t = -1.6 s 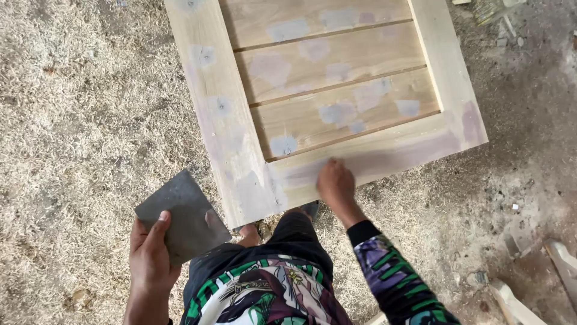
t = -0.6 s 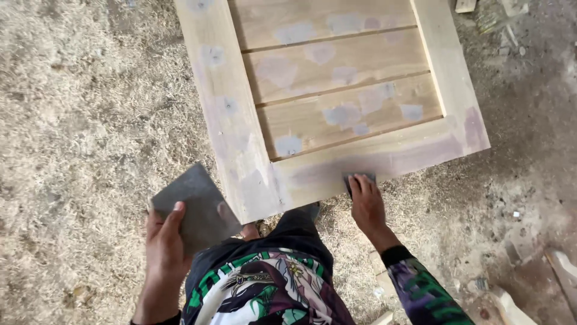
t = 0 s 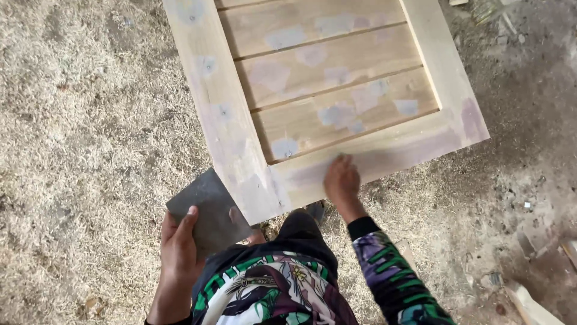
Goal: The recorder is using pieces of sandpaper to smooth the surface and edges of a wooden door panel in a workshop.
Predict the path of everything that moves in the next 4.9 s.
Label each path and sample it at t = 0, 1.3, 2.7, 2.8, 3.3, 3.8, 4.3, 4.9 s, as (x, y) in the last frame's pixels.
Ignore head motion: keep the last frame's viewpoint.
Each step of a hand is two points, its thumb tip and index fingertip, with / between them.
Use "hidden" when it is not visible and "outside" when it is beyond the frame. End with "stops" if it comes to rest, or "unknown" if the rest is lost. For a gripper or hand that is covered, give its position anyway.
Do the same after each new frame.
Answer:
large gray square sheet: (209, 212) (194, 217) (98, 272) (130, 253) (120, 225) (117, 236) outside (62, 318)
small dark gray sheet: (344, 161) hidden (190, 150) (194, 182) (173, 192) (199, 220) (213, 152) (227, 226)
left hand: (193, 210)/(193, 199) (177, 215)/(177, 204) (66, 284)/(68, 266) (104, 263)/(101, 248) (86, 233)/(86, 213) (99, 241)/(99, 223) outside outside/(37, 319)
right hand: (333, 169)/(345, 155) (319, 177)/(324, 169) (199, 151)/(176, 140) (215, 184)/(189, 166) (206, 202)/(165, 208) (223, 217)/(191, 229) (226, 150)/(211, 150) (236, 239)/(214, 229)

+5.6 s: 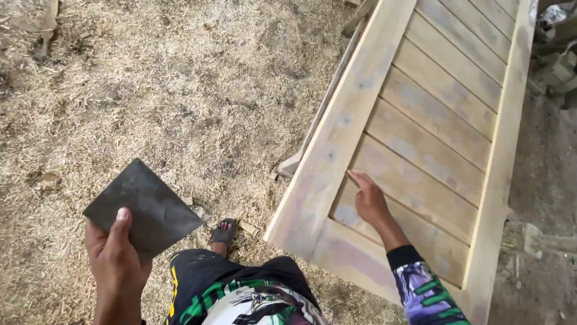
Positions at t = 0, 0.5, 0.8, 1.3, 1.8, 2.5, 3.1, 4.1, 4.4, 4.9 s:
large gray square sheet: (142, 209) (177, 197) (280, 203) (395, 275) (449, 289) outside outside outside outside outside
small dark gray sheet: (353, 180) (343, 175) (372, 248) outside outside outside outside outside outside outside
left hand: (123, 212)/(116, 200) (162, 198)/(156, 188) (270, 193)/(271, 184) (397, 261)/(400, 259) (451, 283)/(440, 281) outside/(541, 323) outside outside outside outside/(459, 311)
right hand: (364, 190)/(349, 171) (355, 188)/(340, 166) (381, 266)/(372, 236) outside outside outside outside outside outside outside

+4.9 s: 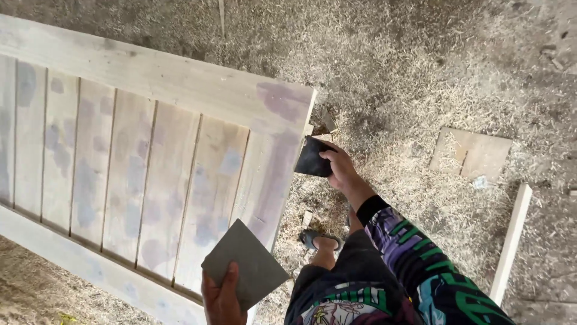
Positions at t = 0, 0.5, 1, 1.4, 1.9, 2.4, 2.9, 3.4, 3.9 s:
large gray square sheet: (244, 265) (245, 265) (252, 275) (272, 269) (261, 292) outside outside outside outside
small dark gray sheet: (314, 157) (316, 157) (307, 157) (302, 161) (316, 233) outside outside outside outside
left hand: (234, 266)/(225, 251) (234, 265)/(226, 250) (240, 275)/(235, 258) (261, 267)/(258, 252) (247, 294)/(244, 279) outside outside outside outside
right hand: (320, 153)/(317, 141) (320, 153)/(316, 142) (307, 154)/(307, 140) (303, 157)/(302, 141) (322, 237)/(316, 218) outside outside outside/(282, 314) outside/(278, 318)

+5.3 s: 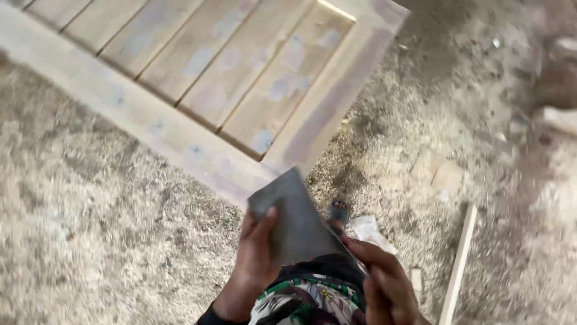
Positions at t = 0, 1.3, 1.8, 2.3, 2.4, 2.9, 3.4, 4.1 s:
large gray square sheet: (293, 217) (258, 275) (269, 300) (266, 290) (270, 279) (274, 254) (265, 214) (201, 232)
small dark gray sheet: (347, 246) (355, 214) (283, 262) (292, 256) (301, 237) (301, 241) (283, 258) (310, 250)
left hand: (269, 211)/(271, 195) (242, 257)/(252, 229) (247, 258)/(282, 240) (243, 247)/(273, 222) (247, 246)/(270, 220) (246, 225)/(273, 210) (234, 210)/(260, 194) (166, 221)/(174, 198)
right hand: (359, 278)/(367, 256) (333, 195)/(359, 165) (266, 282)/(313, 242) (272, 268)/(321, 236) (264, 258)/(321, 228) (263, 257)/(307, 228) (257, 268)/(299, 242) (298, 206)/(307, 209)

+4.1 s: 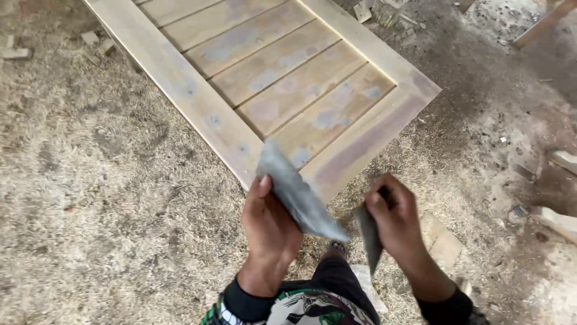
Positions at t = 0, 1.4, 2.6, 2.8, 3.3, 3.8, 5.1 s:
large gray square sheet: (298, 191) (304, 231) (313, 202) (333, 210) (323, 217) (338, 237) (338, 218)
small dark gray sheet: (370, 235) (363, 284) (428, 268) (383, 270) (376, 242) (379, 227) hidden
left hand: (275, 175)/(286, 160) (302, 249)/(276, 217) (295, 189)/(309, 193) (310, 193)/(325, 196) (312, 203)/(314, 186) (335, 220)/(341, 209) (320, 198)/(322, 183)
right hand: (370, 194)/(370, 203) (352, 262)/(374, 254) (410, 269)/(415, 256) (371, 284)/(380, 280) (371, 247)/(366, 234) (371, 197)/(382, 196) (368, 285)/(383, 282)

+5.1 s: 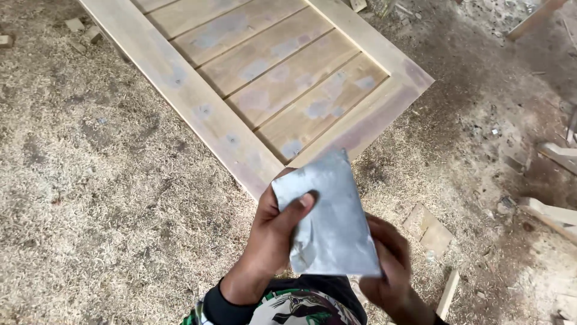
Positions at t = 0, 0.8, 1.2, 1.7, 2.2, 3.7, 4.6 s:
large gray square sheet: (326, 215) (279, 187) (250, 220) (258, 221) (260, 231) (312, 226) (306, 224)
small dark gray sheet: hidden (363, 230) (319, 227) (321, 220) (322, 222) (340, 231) (326, 188)
left hand: (307, 195)/(310, 180) (275, 182)/(278, 171) (241, 204)/(240, 196) (254, 207)/(252, 196) (252, 218)/(252, 208) (322, 256)/(328, 220) (300, 253)/(308, 211)
right hand: (357, 280)/(371, 278) (368, 233)/(358, 216) (322, 224)/(322, 221) (322, 218)/(321, 214) (320, 223)/(328, 211) (359, 217)/(346, 207) (330, 221)/(325, 201)

